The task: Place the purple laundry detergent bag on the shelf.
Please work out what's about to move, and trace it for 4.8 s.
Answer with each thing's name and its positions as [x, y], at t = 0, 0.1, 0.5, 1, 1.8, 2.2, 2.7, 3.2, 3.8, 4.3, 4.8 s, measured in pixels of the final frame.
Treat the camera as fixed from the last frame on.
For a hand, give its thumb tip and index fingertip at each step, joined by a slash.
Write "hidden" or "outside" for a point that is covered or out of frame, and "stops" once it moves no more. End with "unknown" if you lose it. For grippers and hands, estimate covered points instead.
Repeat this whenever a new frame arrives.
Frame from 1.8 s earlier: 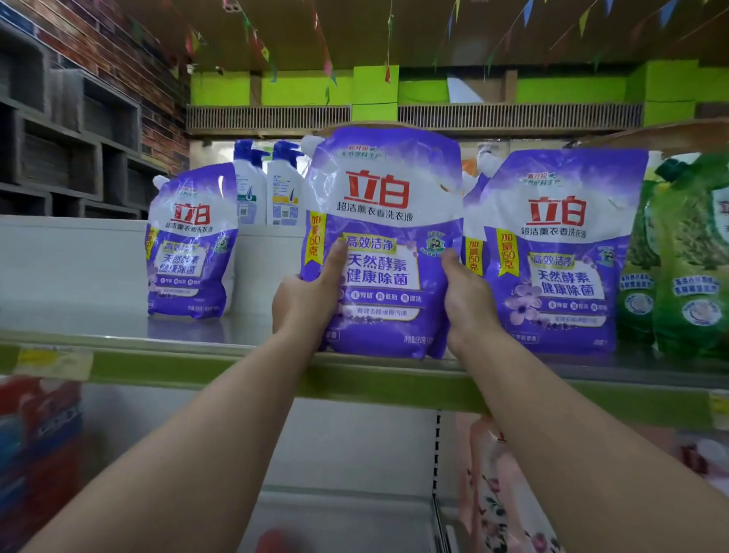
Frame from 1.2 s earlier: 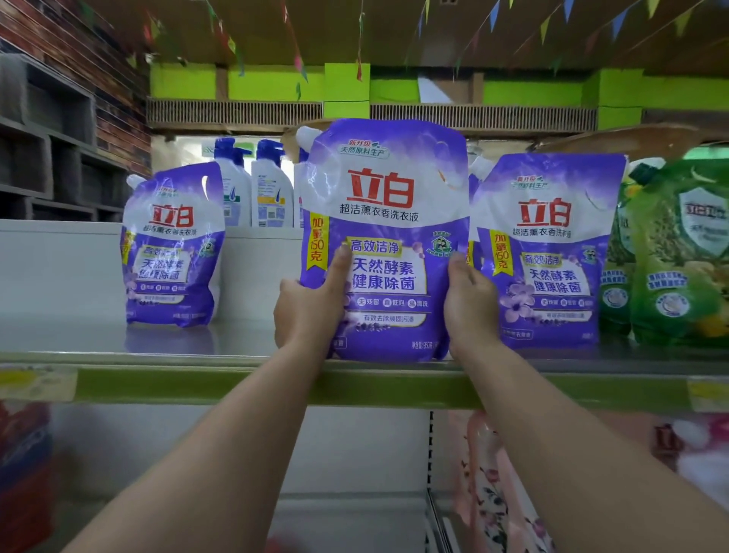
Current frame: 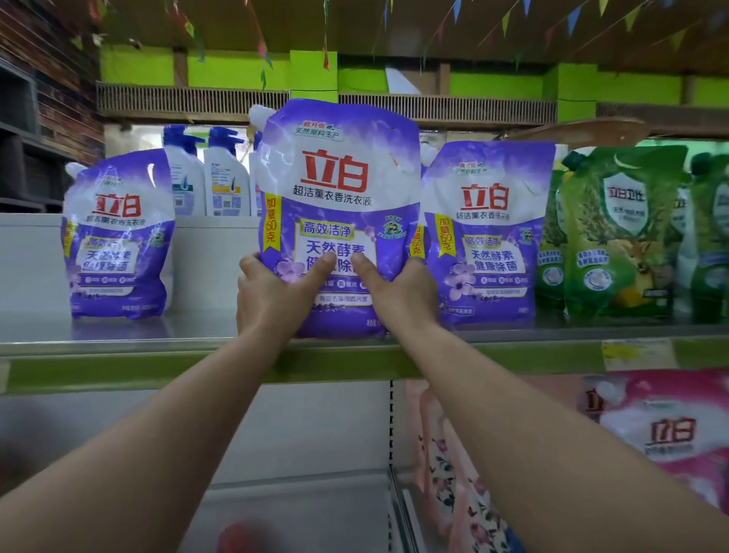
purple laundry detergent pouch: [337, 219] [358, 220] [456, 218] [510, 226] [523, 222] [516, 223] [515, 226] [528, 223] [523, 226] [520, 229] [525, 225]
left hand: [332, 249]/[270, 254] [359, 248]/[293, 255] [459, 248]/[399, 256] [529, 247]/[450, 252] [533, 290]/[441, 220] [540, 301]/[449, 219] [551, 299]/[453, 219] [535, 300]/[451, 216] [519, 313]/[444, 221] [518, 316]/[441, 224] [523, 318]/[445, 226]
right hand: [359, 249]/[389, 262] [377, 248]/[405, 263] [482, 240]/[501, 250] [537, 244]/[551, 258] [544, 259]/[590, 216] [575, 204]/[580, 180] [587, 206]/[573, 186] [540, 254]/[579, 214] [523, 276]/[571, 217] [520, 277]/[564, 218] [530, 273]/[578, 218]

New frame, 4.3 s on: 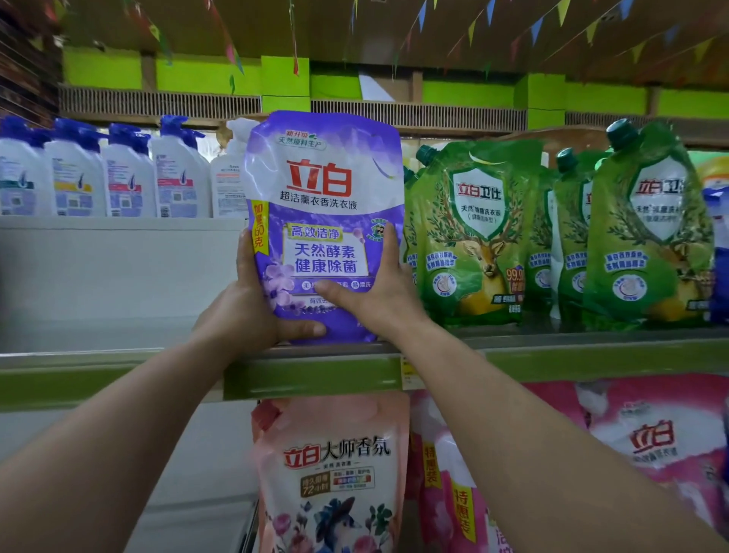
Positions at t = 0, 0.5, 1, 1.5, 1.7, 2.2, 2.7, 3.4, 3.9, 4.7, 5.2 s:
left hand: [322, 327]/[243, 222] [321, 329]/[244, 225] [322, 311]/[249, 227] [325, 305]/[248, 229] [326, 304]/[250, 229] [318, 293]/[247, 229] [313, 293]/[241, 238] [353, 298]/[271, 244] [366, 307]/[293, 250] [462, 253]/[426, 243] [461, 238]/[405, 253]
right hand: [315, 282]/[388, 216] [321, 277]/[398, 216] [328, 270]/[401, 216] [343, 263]/[416, 222] [350, 271]/[424, 238] [371, 281]/[424, 263] [351, 273]/[394, 259] [373, 300]/[392, 251] [372, 308]/[392, 250] [510, 245]/[539, 241] [505, 234]/[492, 266]

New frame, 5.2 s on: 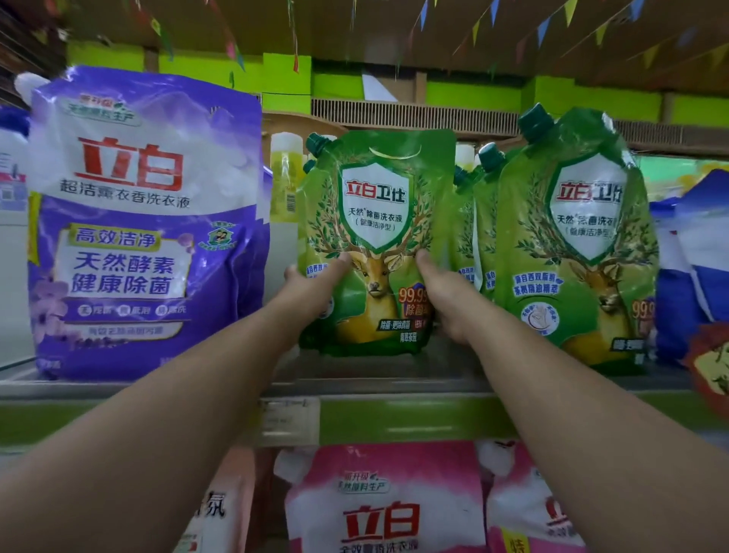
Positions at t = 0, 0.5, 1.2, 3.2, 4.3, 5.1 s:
left hand: [350, 248]/[304, 262] [349, 252]/[321, 269] [342, 255]/[329, 282] [327, 279]/[324, 291] [430, 237]/[403, 193] [513, 221]/[472, 231]
right hand: [411, 244]/[411, 281] [435, 246]/[424, 288] [445, 261]/[469, 251] [443, 265]/[437, 295] [470, 254]/[489, 232] [654, 187]/[638, 233]

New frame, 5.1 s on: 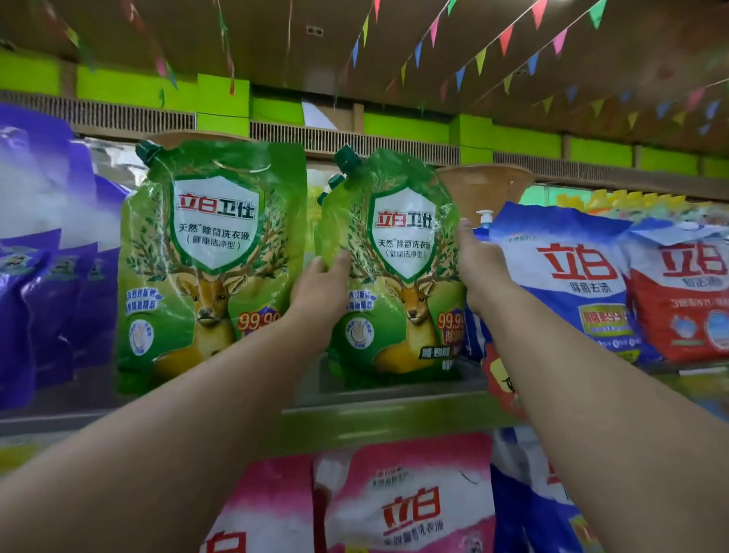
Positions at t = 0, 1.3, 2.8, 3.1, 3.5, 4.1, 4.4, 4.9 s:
left hand: [343, 245]/[323, 254] [324, 254]/[327, 267] [36, 283]/[22, 270] outside outside outside outside outside
right hand: [464, 216]/[455, 255] [465, 237]/[478, 244] [114, 289]/[146, 284] outside outside outside outside outside

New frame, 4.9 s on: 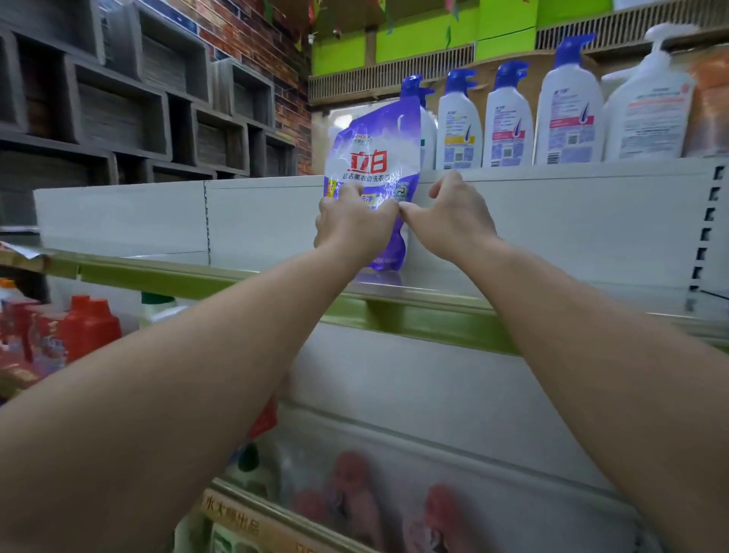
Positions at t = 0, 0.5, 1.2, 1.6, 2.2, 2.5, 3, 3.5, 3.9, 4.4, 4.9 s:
purple laundry detergent pouch: [369, 188] [369, 188] [370, 186] [409, 181] [525, 175] [518, 175] [548, 178] [669, 172] [676, 172] [695, 159] [699, 161]
left hand: [398, 194]/[362, 186] [388, 193]/[364, 191] [380, 198]/[360, 203] [373, 191]/[346, 197] [513, 216]/[461, 203] [514, 236]/[464, 216] [555, 244]/[491, 217] [684, 246]/[589, 217] [685, 247]/[598, 216] [698, 246]/[604, 216] [699, 249]/[609, 215]
right hand: [396, 195]/[431, 184] [401, 191]/[423, 197] [409, 182]/[406, 192] [452, 196]/[469, 179] [624, 157]/[610, 172] [583, 158]/[560, 202] [583, 182]/[578, 216] [724, 176]/[707, 217] outside/[723, 225] outside outside

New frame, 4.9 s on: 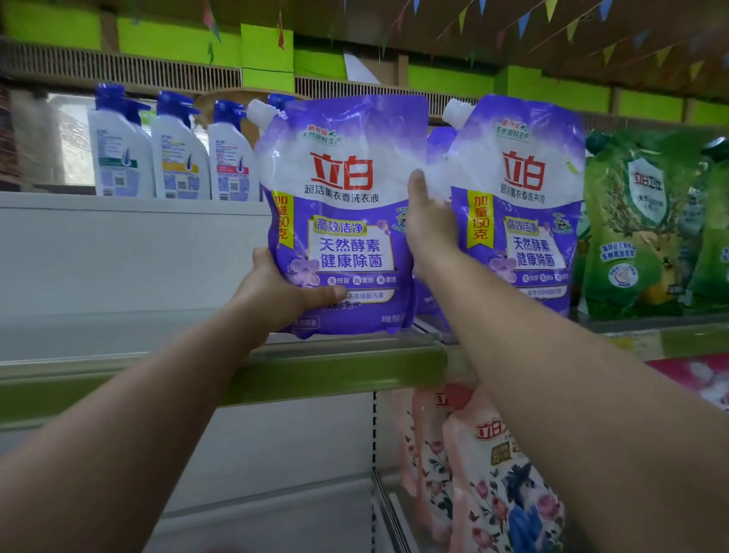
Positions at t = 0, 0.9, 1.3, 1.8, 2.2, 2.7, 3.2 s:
right hand: [415, 165]/[404, 203] [411, 181]/[399, 211] [426, 195]/[414, 206] [390, 211]/[395, 235] [369, 236]/[377, 265] [380, 238]/[388, 265] [378, 237]/[390, 263]

